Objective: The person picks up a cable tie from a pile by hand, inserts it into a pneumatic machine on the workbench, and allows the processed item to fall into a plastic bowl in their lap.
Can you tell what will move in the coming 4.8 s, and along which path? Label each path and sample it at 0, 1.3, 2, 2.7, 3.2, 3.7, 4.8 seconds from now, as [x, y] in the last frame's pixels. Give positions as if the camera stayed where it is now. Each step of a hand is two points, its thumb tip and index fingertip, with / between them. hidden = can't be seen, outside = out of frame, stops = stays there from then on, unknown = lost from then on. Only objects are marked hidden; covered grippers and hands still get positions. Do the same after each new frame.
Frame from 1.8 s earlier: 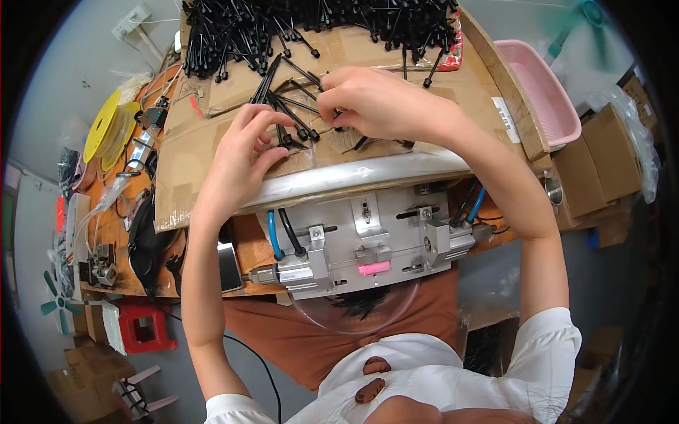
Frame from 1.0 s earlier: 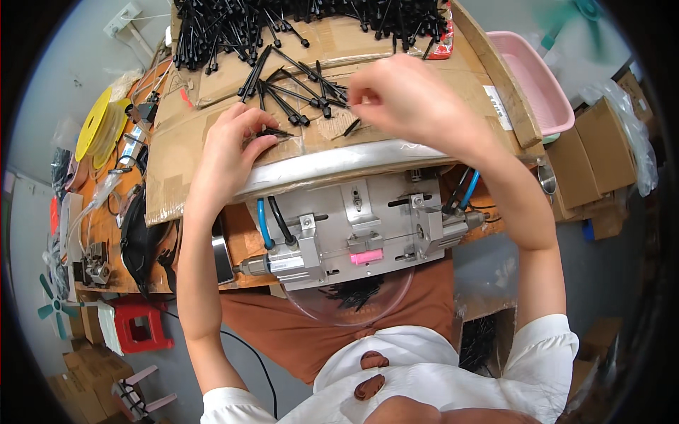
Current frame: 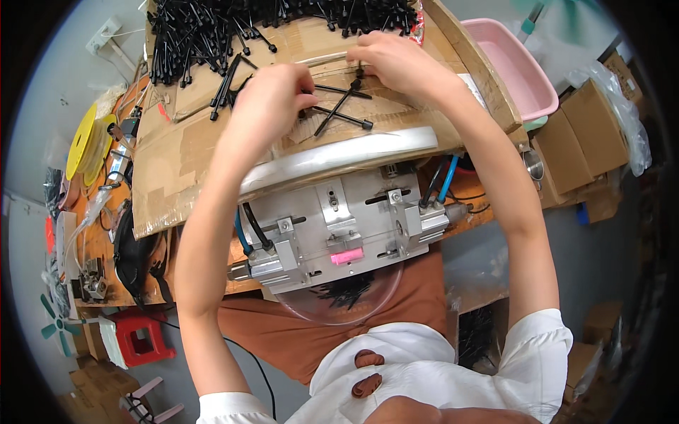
black cable tie: [359, 72] [458, 145] [347, 251] [346, 255] hidden hidden hidden
black cable tie: [247, 116] [247, 116] [258, 121] [294, 229] [347, 242] hidden hidden
black cable tie: [337, 108] [337, 108] [337, 108] [394, 115] [445, 125] [348, 251] hidden
black cable tie: hidden [254, 129] [254, 129] [254, 129] [254, 129] [243, 122] [356, 258]
black cable tie: [342, 117] [342, 117] [342, 117] [342, 117] [342, 117] [342, 117] [382, 248]
left hand: [301, 93]/[300, 83] [349, 292]/[349, 253] [269, 121]/[261, 109] [306, 277]/[297, 241] [350, 293]/[350, 253] [268, 150]/[267, 137] [313, 220]/[318, 175]
right hand: [364, 60]/[356, 55] [461, 201]/[465, 179] [355, 288]/[347, 255] [346, 55]/[343, 52] [436, 187]/[437, 163] [360, 291]/[349, 260] [385, 287]/[379, 260]

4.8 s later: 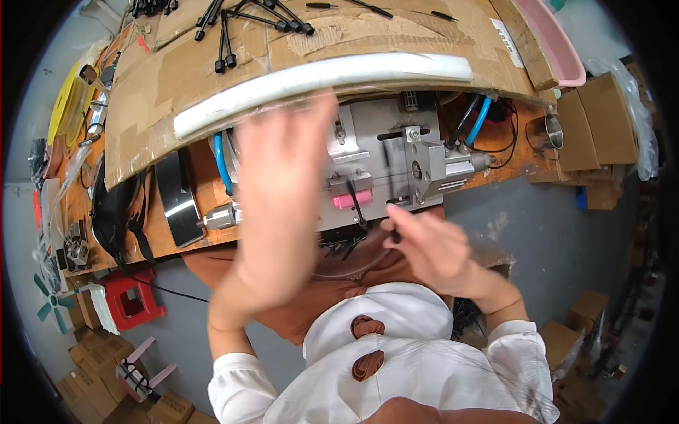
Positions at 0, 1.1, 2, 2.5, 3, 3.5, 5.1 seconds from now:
black cable tie: [390, 191] [352, 197] hidden hidden hidden hidden hidden
black cable tie: [227, 40] [262, 87] [351, 197] hidden hidden hidden hidden
black cable tie: [366, 6] [349, 8] [373, 197] [348, 191] hidden hidden hidden
black cable tie: [258, 19] [258, 19] [258, 19] [280, 41] [347, 180] hidden hidden
black cable tie: hidden hidden hidden [371, 7] [429, 3] [348, 195] hidden
black cable tie: [221, 45] [221, 45] [221, 45] [221, 45] [221, 45] hidden [189, 62]
left hand: [306, 155]/[313, 97] [275, 164]/[269, 124] [321, 123]/[325, 70] [285, 102]/[281, 76] [346, 243]/[350, 199] [226, 75]/[227, 62] [165, 100]/[173, 87]
right hand: [389, 240]/[386, 207] outside [379, 243]/[380, 205] [370, 208]/[351, 172] outside [364, 241]/[353, 208] outside

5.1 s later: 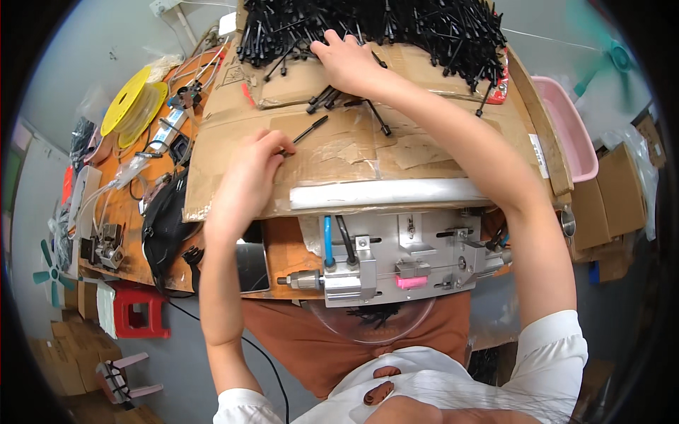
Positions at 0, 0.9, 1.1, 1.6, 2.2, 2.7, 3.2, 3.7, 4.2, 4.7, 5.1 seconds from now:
black cable tie: [307, 132] [360, 160] [349, 161] [283, 172] [283, 172] hidden hidden hidden [418, 329] [427, 321] [403, 265]
black cable tie: hidden hidden hidden [333, 160] [515, 129] [538, 181] [576, 240] [552, 257] [430, 276] [427, 282] [501, 262]
bunch of black cable ties: [327, 98] [417, 142] [409, 153] [424, 141] stops
left hand: [274, 157]/[284, 148] [310, 179]/[322, 169] [313, 166]/[321, 163] [327, 100]/[337, 93] [270, 163]/[272, 144] [306, 324]/[307, 321] [344, 284]/[342, 275] [367, 317]/[365, 309] [422, 359]/[431, 355] [412, 356]/[417, 340] [403, 316]/[409, 283]
right hand: [335, 66]/[320, 51] [431, 140]/[425, 134] [402, 150]/[396, 139] [347, 155]/[345, 146] [511, 136]/[503, 125] [555, 183]/[546, 168] [602, 254]/[594, 231] [573, 275]/[565, 263] [448, 302]/[433, 308] [424, 329]/[428, 326] [477, 302]/[477, 272]

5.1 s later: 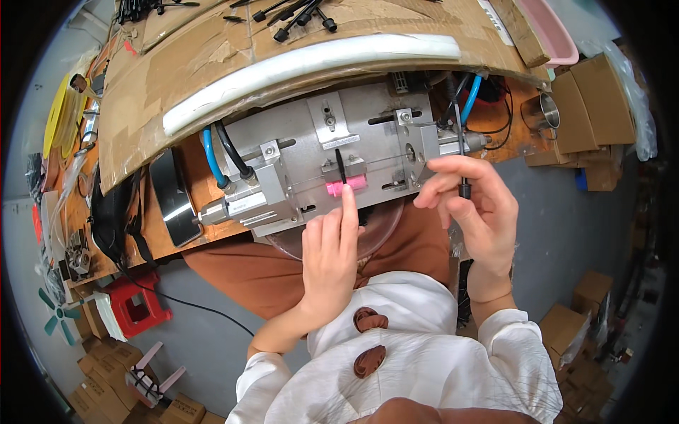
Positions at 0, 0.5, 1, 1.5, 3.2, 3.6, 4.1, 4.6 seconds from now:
black cable tie: [462, 143] [452, 152] [347, 175] [346, 170] hidden hidden hidden hidden
black cable tie: hidden hidden hidden hidden hidden [270, 7] [316, 181] [299, 177]
left hand: [355, 232]/[347, 189] [350, 228]/[350, 180] [326, 252]/[311, 207] [331, 250]/[319, 205] [219, 273]/[207, 272] [229, 53]/[245, 36] [319, 231]/[313, 182] [320, 229]/[305, 182]
right hand: [435, 202]/[427, 160] [420, 218]/[421, 173] [350, 232]/[347, 188] [350, 231]/[346, 182] [451, 144]/[468, 145] outside outside outside

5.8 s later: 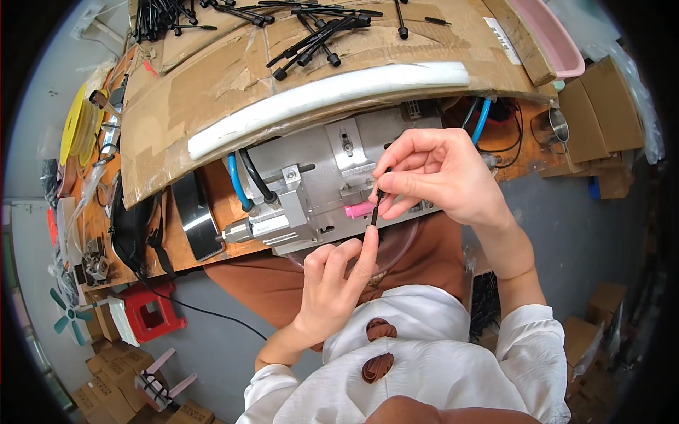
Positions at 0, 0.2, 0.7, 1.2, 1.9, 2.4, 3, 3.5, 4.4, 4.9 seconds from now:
black cable tie: [375, 217] [374, 218] [388, 240] [362, 188] hidden hidden hidden hidden hidden hidden
black cable tie: [400, 16] [400, 16] [400, 16] [400, 16] [400, 16] [400, 16] outside outside [514, 45] [371, 206]
black cable tie: hidden hidden hidden hidden hidden hidden [187, 87] [218, 93] [361, 190] [367, 224]
left hand: [363, 261]/[374, 232] [367, 267]/[376, 236] [383, 285]/[387, 250] [372, 246]/[369, 204] [248, 23]/[249, 8] [251, 46]/[256, 25] [184, 60]/[192, 48] [220, 127]/[224, 108] [363, 249]/[367, 204] [343, 265]/[339, 220]
right hand: [381, 177]/[376, 171] [380, 184]/[374, 179] [389, 221]/[379, 212] [452, 182]/[440, 165] [354, 277]/[358, 267] [402, 279]/[401, 270] [383, 16]/[371, 10] outside [545, 95]/[531, 67] [382, 247]/[378, 211]

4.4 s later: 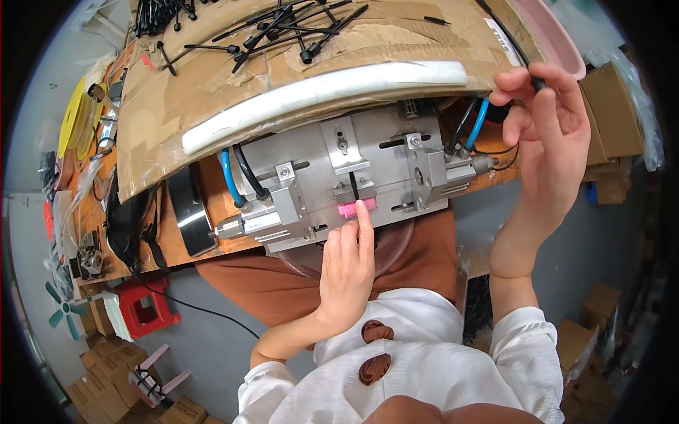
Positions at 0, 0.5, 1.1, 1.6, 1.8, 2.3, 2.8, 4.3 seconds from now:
black cable tie: [511, 42] [364, 204] [354, 206] [354, 206] [354, 206] hidden hidden hidden
black cable tie: [354, 189] [360, 223] hidden hidden hidden hidden hidden hidden
black cable tie: hidden hidden hidden [272, 29] [275, 10] [352, 184] [362, 202] hidden
black cable tie: hidden hidden hidden [273, 9] outside [467, 34] [389, 196] hidden
black cable tie: hidden hidden hidden hidden [298, 54] [298, 54] [298, 54] [385, 200]
left hand: [356, 248]/[360, 203] [335, 264]/[331, 217] [264, 141]/[266, 97] [248, 75]/[272, 48] [238, 81]/[261, 32] [361, 242]/[360, 201] [295, 195]/[286, 150] [345, 261]/[345, 211]
right hand: [543, 95]/[529, 66] [375, 247]/[371, 210] [384, 155]/[368, 114] [290, 5]/outside outside [518, 70]/[490, 45] [395, 241]/[390, 208] [387, 242]/[392, 207]

